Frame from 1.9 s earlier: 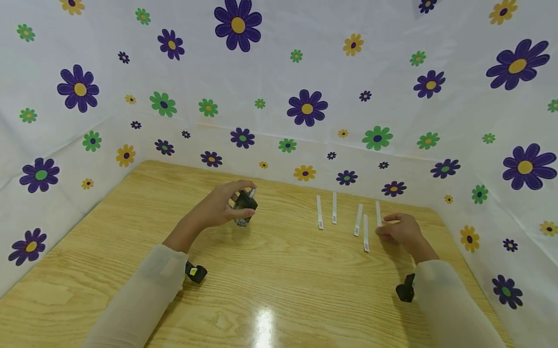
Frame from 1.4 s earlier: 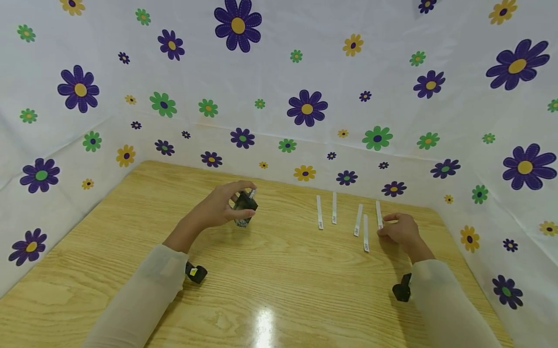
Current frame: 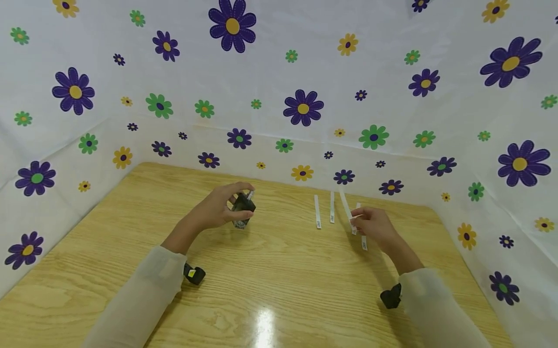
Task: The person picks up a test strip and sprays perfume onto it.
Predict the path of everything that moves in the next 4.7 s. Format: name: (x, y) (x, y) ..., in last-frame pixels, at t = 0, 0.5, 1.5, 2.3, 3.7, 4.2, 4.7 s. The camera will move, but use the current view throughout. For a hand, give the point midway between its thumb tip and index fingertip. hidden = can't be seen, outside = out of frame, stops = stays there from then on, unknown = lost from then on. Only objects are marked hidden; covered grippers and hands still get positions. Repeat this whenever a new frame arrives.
white paper test strip: (348, 212) (323, 211) (291, 213) (274, 214) stops
right hand: (350, 216) (330, 220) (299, 223) (282, 224) stops

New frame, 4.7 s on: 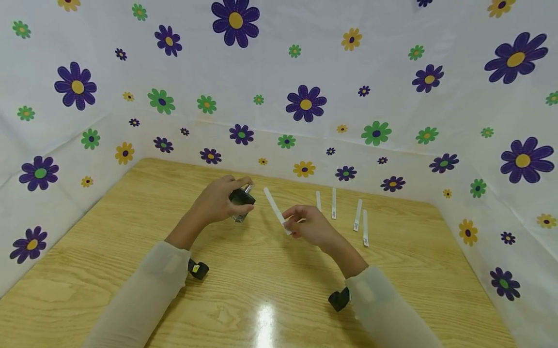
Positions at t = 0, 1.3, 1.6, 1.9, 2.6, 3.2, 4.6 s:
white paper test strip: (277, 211) (280, 210) (288, 208) (297, 205) (315, 204) (328, 203) (326, 203)
right hand: (285, 220) (287, 220) (295, 218) (304, 214) (319, 211) (330, 209) (331, 210)

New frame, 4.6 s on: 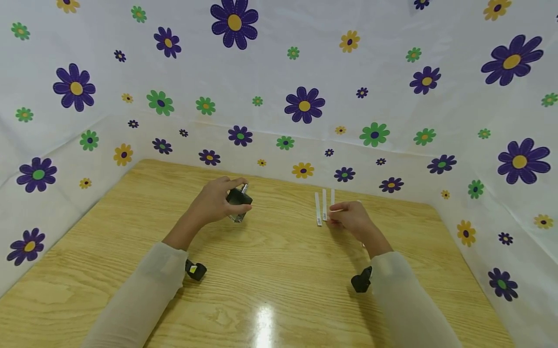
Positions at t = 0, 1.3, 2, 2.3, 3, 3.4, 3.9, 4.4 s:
white paper test strip: (363, 227) (363, 227) (363, 227) (362, 226) (362, 222) (360, 213) (338, 206) (313, 203)
right hand: (329, 211) (358, 222) (363, 234) (363, 235) (369, 232) (363, 222) (342, 215) (320, 214)

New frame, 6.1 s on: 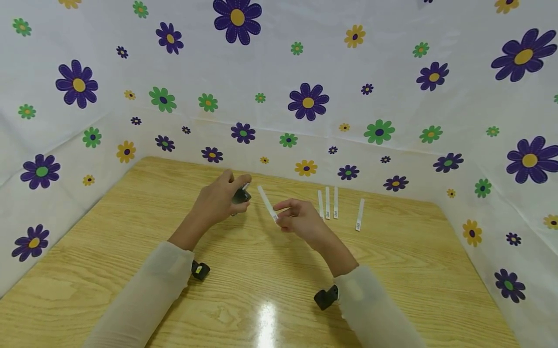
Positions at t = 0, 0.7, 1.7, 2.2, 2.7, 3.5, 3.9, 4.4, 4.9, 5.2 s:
white paper test strip: (269, 204) (264, 205) (264, 205) (265, 206) (277, 205) (305, 198) (310, 198) stops
right hand: (277, 213) (273, 214) (273, 214) (273, 214) (285, 213) (308, 204) (311, 202) (312, 202) (316, 203) (322, 202)

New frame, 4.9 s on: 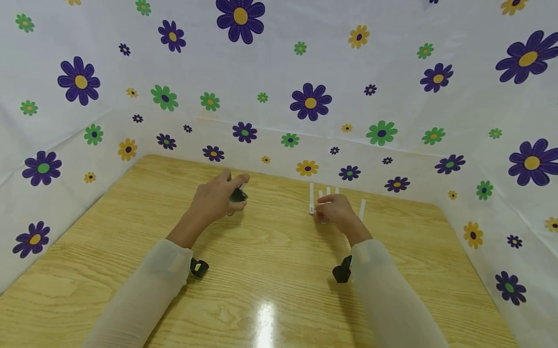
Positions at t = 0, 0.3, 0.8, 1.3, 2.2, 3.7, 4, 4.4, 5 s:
white paper test strip: (362, 210) (362, 210) (362, 210) (362, 210) (354, 212) (328, 203) (313, 202) (296, 203) (276, 213)
right hand: (317, 203) (323, 202) (342, 206) (356, 214) (358, 222) (339, 214) (327, 214) (311, 215) (290, 221)

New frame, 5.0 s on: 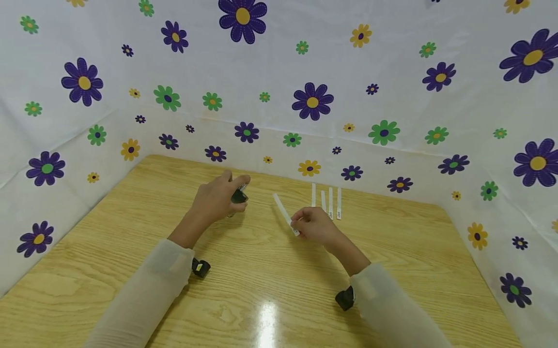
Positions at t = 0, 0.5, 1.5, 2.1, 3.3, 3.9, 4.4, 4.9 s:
white paper test strip: (286, 215) (271, 212) (265, 209) (265, 209) (271, 207) (285, 199) (294, 201) (300, 202)
right hand: (293, 222) (279, 219) (272, 216) (272, 216) (277, 211) (290, 205) (298, 205) (303, 203)

